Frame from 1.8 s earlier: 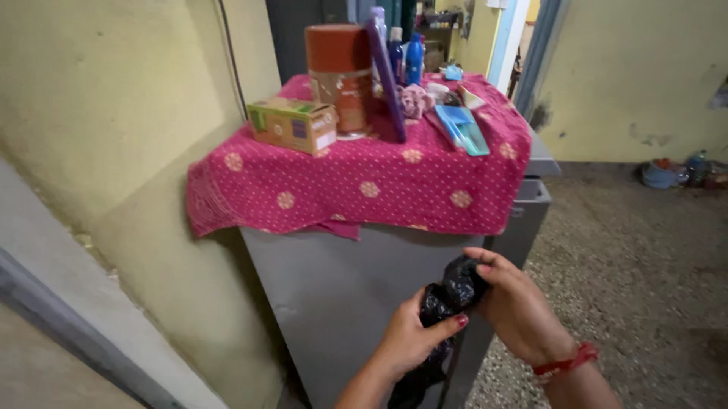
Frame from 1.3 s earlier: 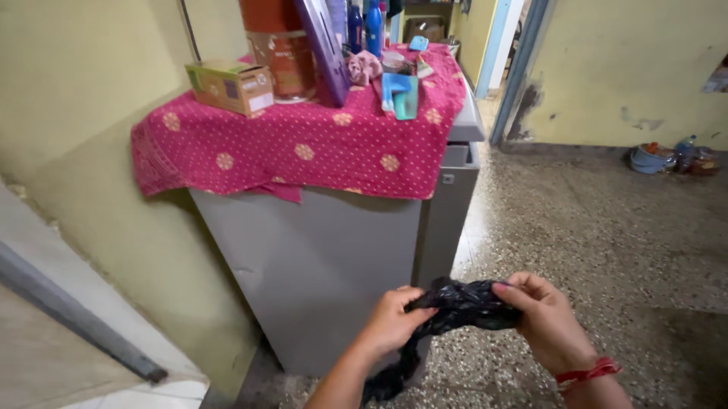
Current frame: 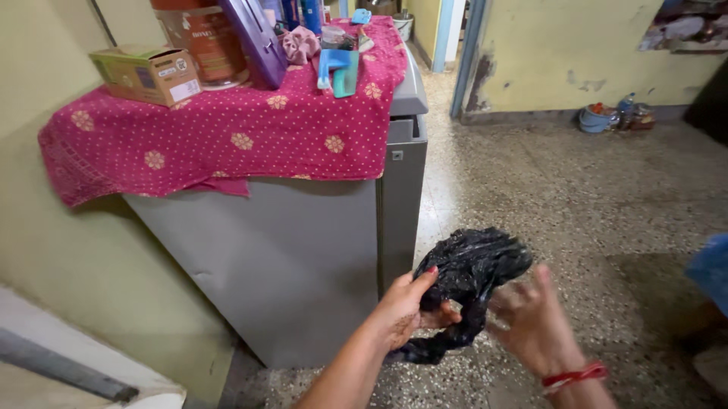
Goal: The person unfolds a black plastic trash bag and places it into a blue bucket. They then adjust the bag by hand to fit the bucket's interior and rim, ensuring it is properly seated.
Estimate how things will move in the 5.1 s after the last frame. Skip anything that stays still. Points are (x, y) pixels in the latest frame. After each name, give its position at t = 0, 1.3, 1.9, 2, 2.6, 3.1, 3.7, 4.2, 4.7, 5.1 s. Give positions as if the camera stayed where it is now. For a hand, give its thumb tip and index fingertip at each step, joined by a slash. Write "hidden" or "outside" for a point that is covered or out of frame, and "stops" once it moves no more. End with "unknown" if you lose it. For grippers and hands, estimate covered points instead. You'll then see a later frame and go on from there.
black plastic trash bag: (469, 275) (450, 293) (456, 296) (453, 295) (444, 282) (463, 307) (473, 308) (475, 354) (472, 357) (472, 363)
left hand: (432, 269)/(445, 284) (471, 301)/(472, 298) (429, 269)/(435, 270) (427, 260)/(434, 260) (446, 275)/(448, 273) (408, 269)/(412, 272) (386, 256)/(370, 253) (458, 312)/(470, 298) (434, 277)/(436, 266) (424, 303)/(410, 285)
right hand: (542, 266)/(509, 279) (488, 283)/(477, 287) (502, 288)/(493, 286) (499, 286)/(486, 284) (465, 291)/(459, 288) (532, 301)/(522, 294) (573, 303)/(565, 300) (502, 327)/(511, 302) (555, 359)/(547, 360) (528, 328)/(512, 337)

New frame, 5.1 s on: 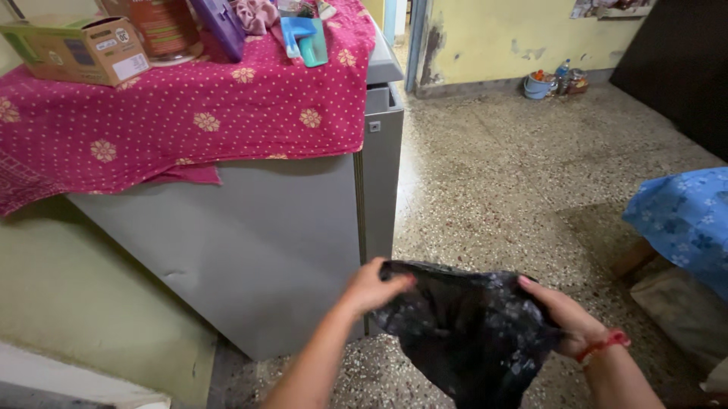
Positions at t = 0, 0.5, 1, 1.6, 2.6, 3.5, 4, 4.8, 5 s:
black plastic trash bag: (469, 329) (455, 327) (486, 312) (483, 311) (518, 305) (541, 239) (474, 364) (434, 312) (422, 313)
left hand: (413, 280)/(394, 263) (425, 261)/(433, 249) (405, 286)/(400, 270) (394, 305)/(419, 276) (429, 257)/(441, 220) (433, 307)/(436, 307) (385, 305)/(397, 301) (339, 305)/(336, 267) (330, 311)/(322, 271)
right hand: (516, 284)/(502, 295) (513, 301)/(509, 283) (560, 299)/(567, 296) (561, 320)/(571, 319) (603, 278)/(610, 283) (584, 342)/(590, 332) (555, 349)/(559, 333) (498, 295)/(504, 279) (477, 288)/(482, 257)

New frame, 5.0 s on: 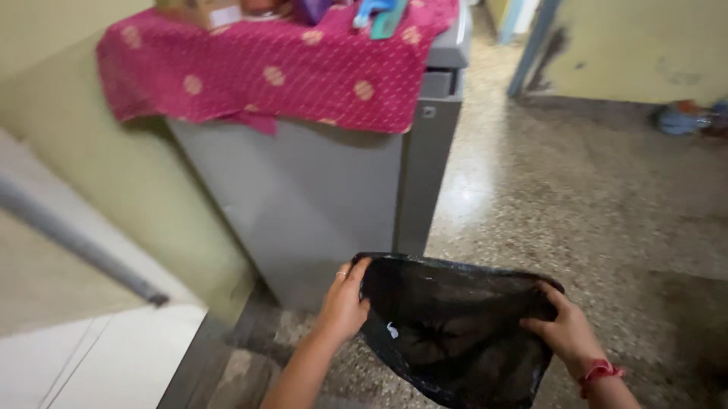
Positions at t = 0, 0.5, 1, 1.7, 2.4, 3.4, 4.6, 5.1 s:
black plastic trash bag: (455, 327) (394, 317) (321, 308) (102, 327) (13, 286) outside outside outside
left hand: (365, 299)/(365, 259) (307, 312)/(295, 262) (205, 302)/(198, 273) outside outside outside outside outside
right hand: (523, 320)/(537, 289) (454, 305)/(458, 263) (395, 290)/(407, 252) (217, 286)/(225, 260) (132, 270)/(137, 239) outside outside outside

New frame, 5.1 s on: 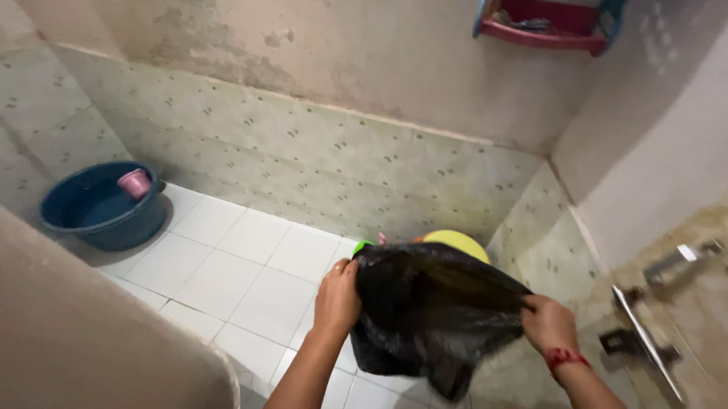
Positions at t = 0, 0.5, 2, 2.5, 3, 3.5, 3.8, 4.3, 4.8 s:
black plastic trash bag: (438, 312) (415, 271) (383, 254) (384, 260) (381, 265) (380, 275) (380, 280) (388, 283) (386, 292)
left hand: (350, 285)/(355, 256) (346, 267)/(337, 240) (331, 270)/(329, 243) (335, 274)/(333, 247) (341, 284)/(333, 256) (344, 292)/(336, 263) (349, 296)/(341, 270) (350, 308)/(346, 280) (349, 314)/(347, 286)
right hand: (520, 303)/(518, 293) (466, 258)/(470, 228) (425, 255)/(424, 235) (419, 261)/(421, 241) (410, 262)/(416, 243) (408, 264)/(415, 249) (405, 270)/(410, 256) (372, 294)/(371, 292) (373, 318)/(373, 312)

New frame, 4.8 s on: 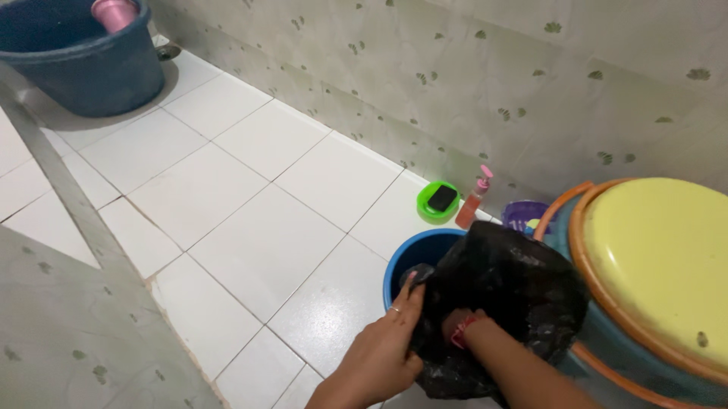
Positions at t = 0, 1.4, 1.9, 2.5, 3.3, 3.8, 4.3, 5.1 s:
black plastic trash bag: (500, 307) (478, 311) (471, 341) (464, 352) (477, 346) (448, 347) (453, 341) (458, 341)
small blue bucket: (438, 278) (438, 278) (438, 278) (436, 336) (423, 304) (416, 286) (416, 278) (428, 328)
left hand: (407, 361)/(416, 279) (413, 307)/(408, 260) (413, 314)/(408, 262) (410, 325)/(402, 282) (416, 319)/(422, 279) (421, 333)/(418, 278) (418, 320)/(418, 278) (404, 318)/(411, 273)
right hand: (446, 341)/(446, 326) (423, 364)/(426, 337) outside/(424, 401) (456, 321)/(460, 287) (440, 354)/(428, 349) (404, 318)/(407, 290) (413, 331)/(412, 306) (458, 308)/(463, 290)

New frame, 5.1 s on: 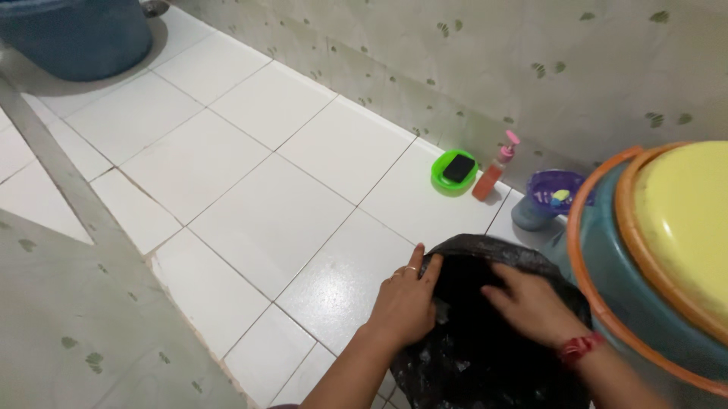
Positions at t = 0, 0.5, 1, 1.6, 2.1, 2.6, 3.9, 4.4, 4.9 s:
black plastic trash bag: (489, 329) (495, 324) (495, 336) (486, 339) (481, 329) (466, 291) (466, 267) (464, 271) (457, 270)
small blue bucket: (491, 335) (511, 342) (517, 359) (497, 350) (500, 340) (486, 314) (483, 300) (477, 297) (463, 288)
left hand: (428, 304)/(435, 254) (434, 292)/(426, 247) (440, 267)/(431, 255) (438, 273)/(410, 292) (438, 266)/(409, 275) (386, 242)/(379, 253) (416, 306)/(399, 316) (394, 325)/(393, 327) (384, 305)/(377, 311)
right hand: (488, 292)/(492, 272) (540, 261)/(546, 245) (527, 261)/(532, 251) (510, 250)/(515, 272) (512, 284)/(524, 305) (541, 254)/(521, 271) (527, 306)/(524, 329) (522, 351)/(520, 343) (507, 318)/(505, 316)

